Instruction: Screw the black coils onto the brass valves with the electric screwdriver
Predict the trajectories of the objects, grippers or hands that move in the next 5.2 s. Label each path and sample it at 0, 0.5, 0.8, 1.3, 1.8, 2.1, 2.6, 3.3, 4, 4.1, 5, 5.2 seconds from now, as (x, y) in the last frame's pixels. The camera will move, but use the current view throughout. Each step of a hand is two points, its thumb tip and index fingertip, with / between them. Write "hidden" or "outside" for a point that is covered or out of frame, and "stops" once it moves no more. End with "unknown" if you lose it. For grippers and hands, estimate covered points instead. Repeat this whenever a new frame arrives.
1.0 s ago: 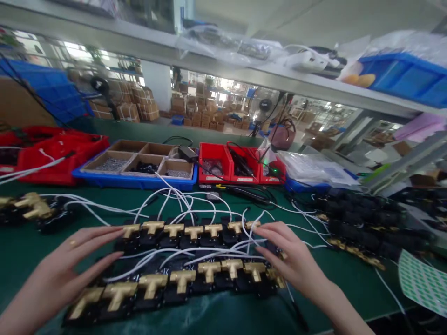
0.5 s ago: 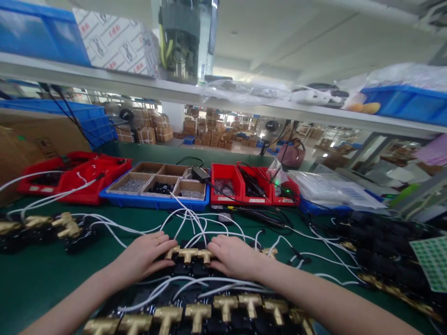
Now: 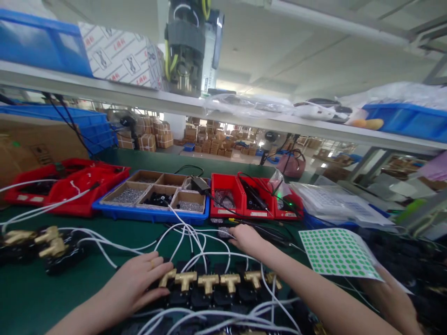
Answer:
brass valve with black coil: hidden hidden hidden (128, 301) (136, 284) (133, 284) (136, 277) (140, 267) stops
brass valve with black coil: (164, 284) (165, 283) (166, 288) (157, 288) (163, 278) (165, 268) (162, 265) (153, 278) (160, 258) stops
brass valve with black coil: (184, 288) (184, 288) (184, 291) (184, 282) (187, 274) (191, 266) (185, 271) (181, 259) (181, 251) stops
brass valve with black coil: (207, 289) (207, 289) (207, 291) (208, 285) (209, 272) (211, 267) (205, 270) (206, 270) hidden hidden hidden hidden
brass valve with black coil: (229, 288) (229, 288) (227, 289) (229, 287) (229, 287) (229, 287) (229, 287) (227, 277) (223, 264) (220, 265) (217, 274) (216, 276)
brass valve with black coil: (252, 285) (252, 285) (252, 285) (252, 285) (252, 285) (252, 285) (252, 285) (251, 268) (242, 263) (247, 263) (247, 266) (242, 267)
brass valve with black coil: (273, 284) (273, 284) hidden hidden hidden hidden hidden hidden hidden hidden (269, 266) (275, 257)
left hand: (167, 287)/(173, 272) (167, 284)/(173, 268) (170, 287)/(172, 272) (174, 273)/(170, 269) (184, 256)/(173, 263) (172, 245)/(172, 238) (164, 276)/(176, 248) (184, 252)/(186, 239) (222, 282)/(225, 266) (223, 271)/(225, 260) (246, 285)/(255, 262) (250, 267)/(249, 253)
right hand: (228, 239)/(232, 235) (238, 235)/(243, 230) (208, 290)/(212, 266) (198, 267)/(201, 265) (196, 255)/(201, 254) (201, 249)/(206, 246) (196, 276)/(199, 262) (240, 285)/(231, 251) (246, 274)/(241, 259) (246, 270)/(244, 258) (267, 278)/(266, 256) (286, 264)/(265, 244)

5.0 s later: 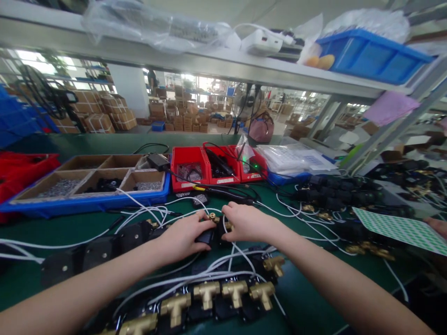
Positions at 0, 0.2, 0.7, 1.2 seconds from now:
brass valve with black coil: (228, 228) (234, 219) (240, 215) (222, 229)
left hand: (206, 250)/(217, 227) (210, 233)/(212, 221) (209, 230)/(210, 221) (208, 229)/(209, 221)
right hand: (226, 238)/(226, 220) (244, 222)/(227, 209) (244, 220)/(234, 209) (214, 216)/(222, 221)

